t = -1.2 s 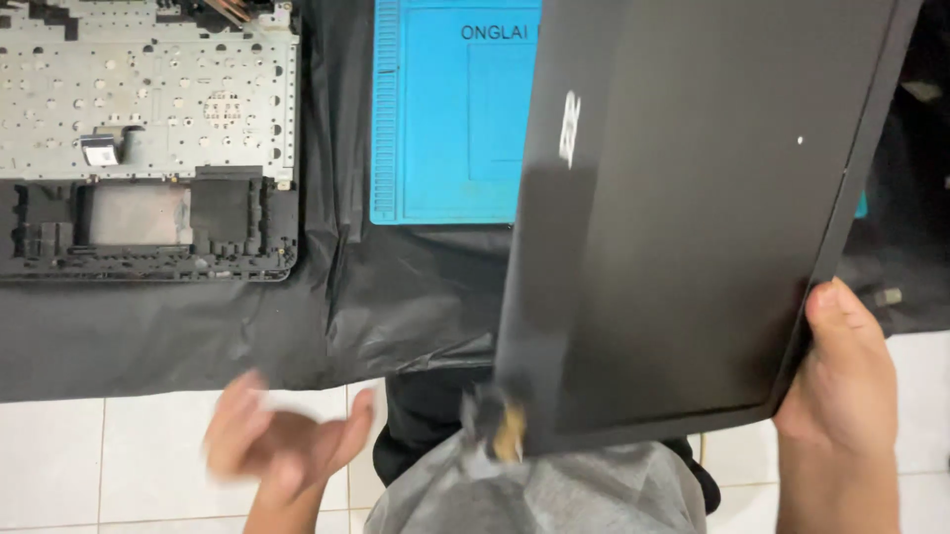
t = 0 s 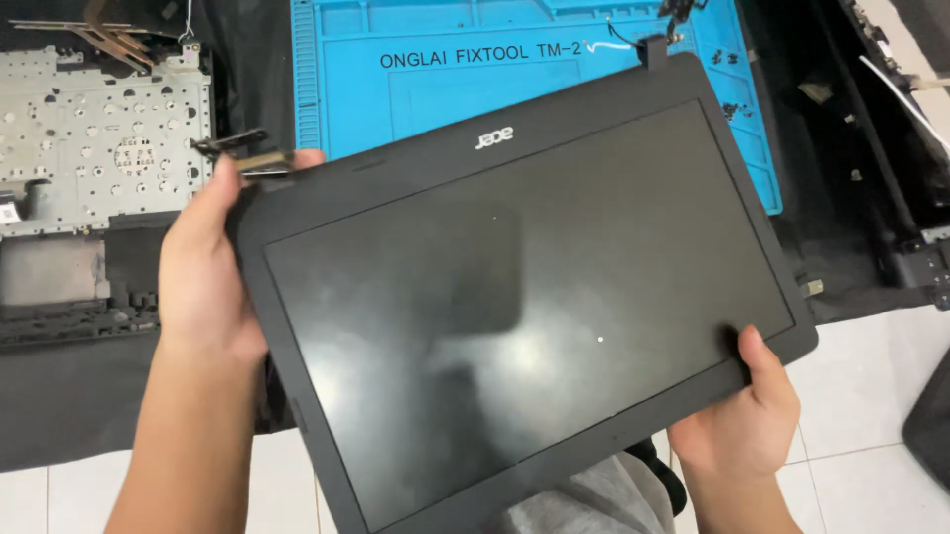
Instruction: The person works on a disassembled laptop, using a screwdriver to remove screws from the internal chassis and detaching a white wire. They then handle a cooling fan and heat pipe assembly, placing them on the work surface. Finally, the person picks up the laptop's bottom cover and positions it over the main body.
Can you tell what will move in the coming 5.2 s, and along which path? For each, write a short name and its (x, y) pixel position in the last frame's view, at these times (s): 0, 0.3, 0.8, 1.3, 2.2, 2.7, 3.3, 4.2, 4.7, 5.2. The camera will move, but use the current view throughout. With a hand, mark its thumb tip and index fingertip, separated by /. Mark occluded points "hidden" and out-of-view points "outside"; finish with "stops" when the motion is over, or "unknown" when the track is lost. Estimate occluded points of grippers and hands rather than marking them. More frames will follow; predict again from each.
black Acer laptop display panel: (527, 309) (549, 286) (572, 268) (613, 284) (597, 215) (521, 110) (500, 242) (491, 114) (512, 123) (510, 127)
left hand: (225, 161)/(312, 165) (295, 92)/(346, 117) (319, 80)/(356, 114) (376, 151)/(391, 169) (436, 210)/(465, 208) (454, 189)/(471, 172) (324, 89)/(407, 123) (337, 123)/(342, 87) (356, 138)/(320, 96) (359, 132)/(327, 96)
right hand: (762, 329)/(720, 280) (745, 338)/(712, 292) (754, 358)/(714, 314) (836, 327)/(778, 263) (829, 126)/(682, 98) (803, 170)/(714, 126) (687, 226)/(650, 210) (724, 218)/(646, 167) (776, 238)/(707, 181) (744, 239)/(726, 190)

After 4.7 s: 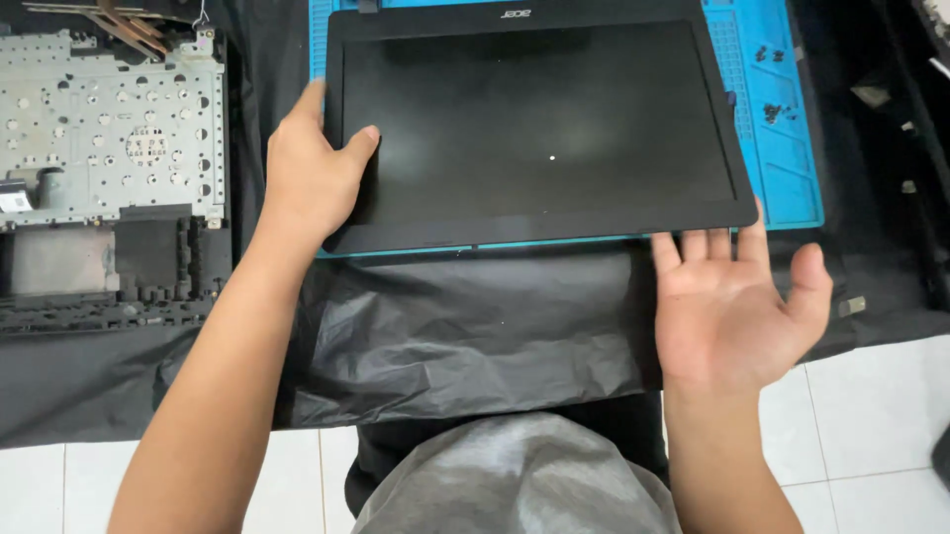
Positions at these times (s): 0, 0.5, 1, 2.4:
black Acer laptop display panel: (531, 119) (529, 123) (512, 122) (508, 108)
left hand: (371, 132)/(337, 89) (375, 126)/(343, 89) (405, 160)/(350, 111) (405, 154)/(334, 93)
right hand: (821, 254)/(745, 186) (783, 253)/(767, 196) (727, 268)/(742, 205) (341, 42)/outside

